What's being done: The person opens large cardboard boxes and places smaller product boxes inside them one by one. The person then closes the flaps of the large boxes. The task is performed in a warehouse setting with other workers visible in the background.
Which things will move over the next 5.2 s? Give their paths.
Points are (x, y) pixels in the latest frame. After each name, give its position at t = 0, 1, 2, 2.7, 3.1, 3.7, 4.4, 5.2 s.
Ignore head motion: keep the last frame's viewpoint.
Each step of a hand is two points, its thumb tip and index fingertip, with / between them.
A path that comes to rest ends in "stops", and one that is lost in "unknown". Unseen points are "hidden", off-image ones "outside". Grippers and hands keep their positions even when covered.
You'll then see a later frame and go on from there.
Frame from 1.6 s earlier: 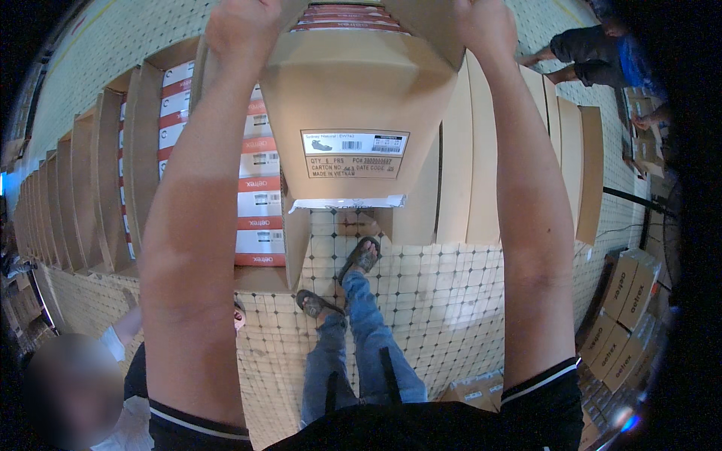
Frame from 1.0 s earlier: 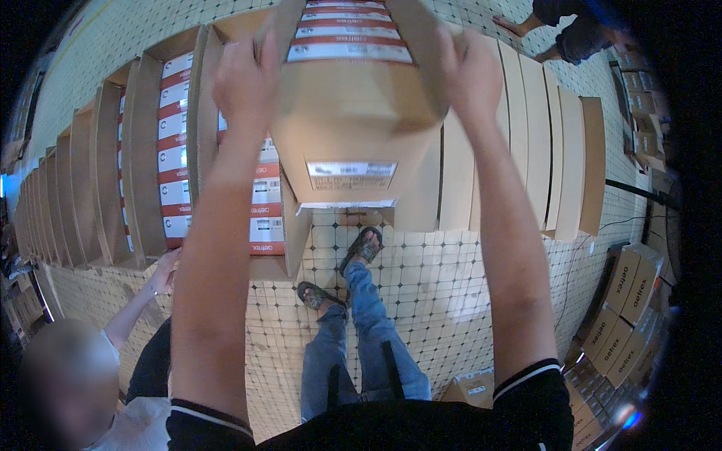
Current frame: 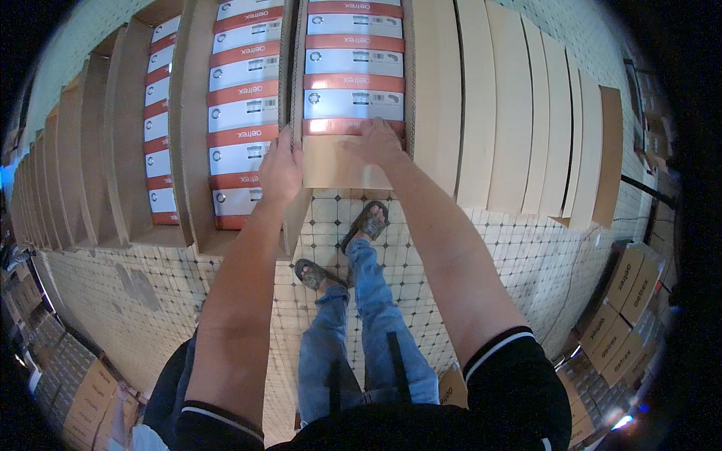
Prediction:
cardboard carton of shoe boxes: (354, 73) (355, 93) (355, 81) (354, 65) (356, 74) (360, 50) (358, 68) (355, 74)
cardboard carton of shoe boxes: (455, 99) (455, 99) (455, 99) (455, 99) (455, 99) (455, 99) (455, 99) (502, 134)
left hand: (297, 144)/(287, 127) (297, 147)/(286, 131) (303, 65)/(289, 54) (304, 56)/(294, 61) (304, 59)/(296, 63) (302, 60)/(293, 65) (300, 56)/(286, 51) (439, 228)/(429, 200)
right hand: (344, 149)/(362, 131) (412, 110)/(420, 109) (407, 124)/(415, 115) (398, 34)/(410, 25) outside (352, 8)/(354, 15) (423, 246)/(435, 224) (484, 214)/(487, 214)

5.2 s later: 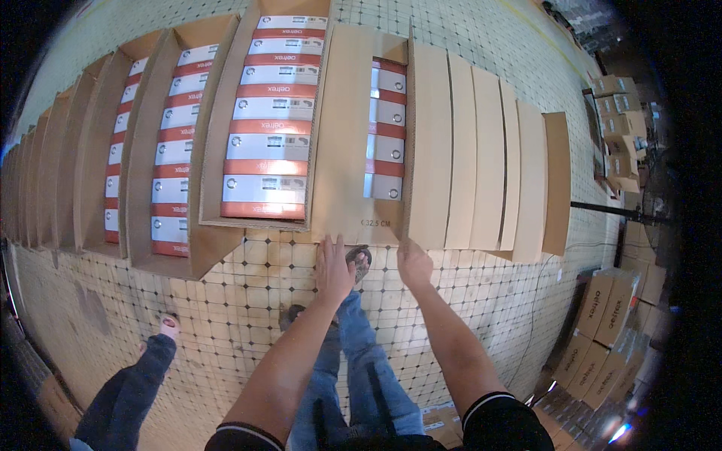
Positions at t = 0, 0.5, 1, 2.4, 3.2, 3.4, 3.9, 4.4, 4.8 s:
cardboard carton of shoe boxes: (363, 138) (368, 126) (387, 76) (352, 123) (352, 134) (351, 137) (353, 136) (354, 130) (353, 123)
left hand: (350, 261)/(336, 232) (318, 239)/(306, 228) outside (332, 183)/(333, 142) (317, 141)/(309, 117) (318, 143)/(308, 118) (318, 146)/(308, 121) (318, 150)/(308, 123) (319, 154)/(309, 124)
right hand: (401, 246)/(406, 246) (408, 237)/(415, 245) outside (382, 196)/(395, 181) (367, 211)/(375, 208) (386, 153)/(401, 144) (405, 148)/(411, 152) (402, 153)/(406, 156) (398, 158)/(404, 158)

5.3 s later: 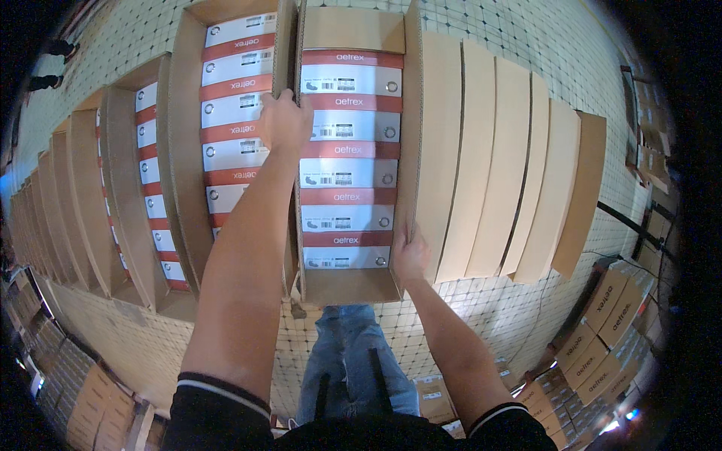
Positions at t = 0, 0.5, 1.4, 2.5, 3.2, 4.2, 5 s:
cardboard carton of shoe boxes: (351, 152) (347, 137) (349, 134) (354, 180) stops
cardboard carton of shoe boxes: (457, 156) (457, 156) (457, 156) (457, 156) (431, 161) (454, 121) (459, 117)
left hand: (301, 98)/(288, 99) (300, 106)/(288, 109) (295, 104)/(285, 107) (409, 305)/(405, 295) (406, 285)/(385, 276) (614, 27)/outside unknown
right hand: (398, 230)/(411, 217) (361, 56)/(355, 64) (331, 214)/(328, 233) (423, 287)/(434, 267) (430, 285)/(442, 255) (637, 80)/(630, 79) (637, 80)/(627, 79)

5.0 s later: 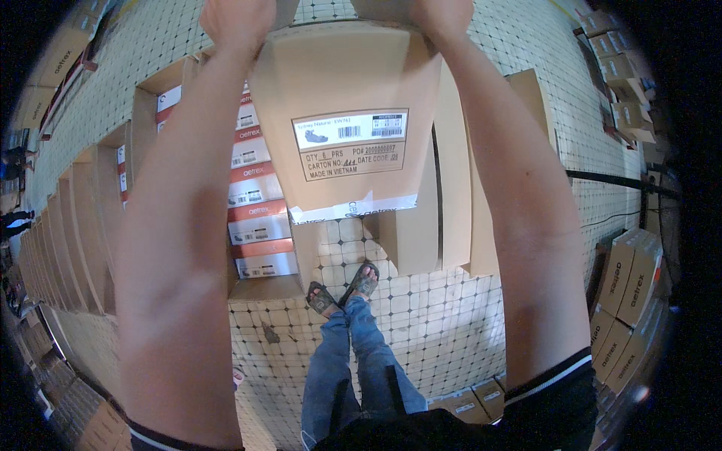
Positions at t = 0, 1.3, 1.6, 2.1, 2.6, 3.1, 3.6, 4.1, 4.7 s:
cardboard carton of shoe boxes: (347, 118) (345, 186) (345, 186) (347, 183) (347, 181) (347, 173) (346, 165) (342, 145) (344, 144)
left hand: outside (308, 210)/(293, 191) (309, 209)/(296, 194) (309, 211)/(297, 197) (312, 214)/(298, 200) (305, 150)/(291, 142) (306, 153)/(294, 150) (308, 160)/(297, 154) (311, 166)/(301, 161)
right hand: outside (357, 275)/(366, 271) (375, 231)/(388, 218) (399, 200)/(409, 200) (400, 201)/(410, 202) (401, 204)/(408, 204) (406, 207)/(413, 204) (367, 147)/(376, 132) (342, 44)/(339, 59)

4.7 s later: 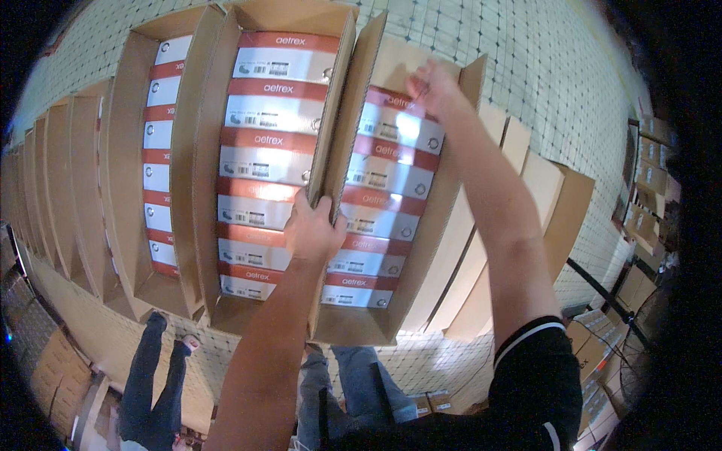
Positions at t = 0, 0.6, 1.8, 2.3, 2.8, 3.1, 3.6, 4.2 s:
cardboard carton of shoe boxes: (381, 192) (385, 188) (305, 156) stops
cardboard carton of shoe boxes: (457, 242) (457, 242) (457, 242) (448, 236) (460, 245) (481, 246) (491, 188) (490, 203)
left hand: (338, 216)/(327, 202) (339, 214)/(327, 201) (352, 333)/(350, 322) (400, 321)/(401, 304) (396, 331)/(388, 323) (507, 311)/(485, 303) (646, 206)/(627, 162) (605, 195)/(576, 162)
right hand: (425, 59)/(411, 73) (448, 67)/(420, 74) (392, 367)/(398, 363) (421, 320)/(438, 303) (463, 333)/(464, 331) (578, 296)/(577, 287) (657, 204)/(650, 196) (640, 220)/(631, 215)

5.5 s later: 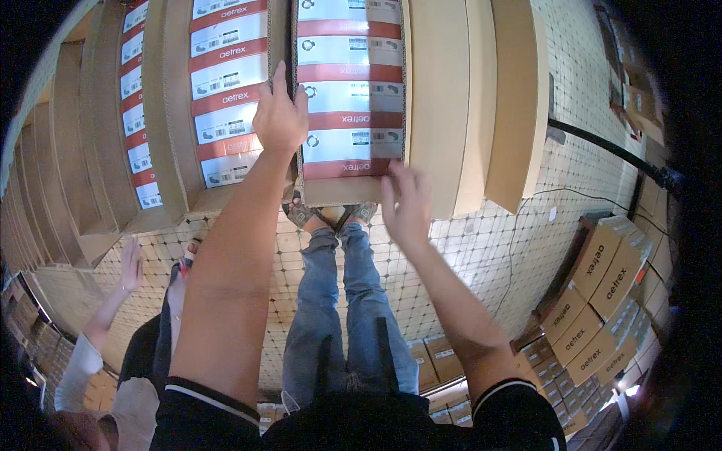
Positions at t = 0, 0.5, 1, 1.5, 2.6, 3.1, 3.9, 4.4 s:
cardboard carton of shoe boxes: (351, 85) (350, 78) (351, 63) (351, 54) (349, 27) (347, 19) (353, 60) (353, 60)
left hand: (301, 88)/(280, 63) (301, 86)/(282, 66) (301, 90)/(287, 71) (299, 96)/(284, 73) (298, 5)/(287, 1) (300, 6)/(288, 1) (362, 123)/(349, 102) (424, 213)/(414, 187)
right hand: (385, 187)/(395, 171) (424, 113)/(431, 113) (416, 117)/(425, 116) (413, 121)/(419, 115) outside outside (441, 232)/(452, 218) (470, 214)/(482, 191)

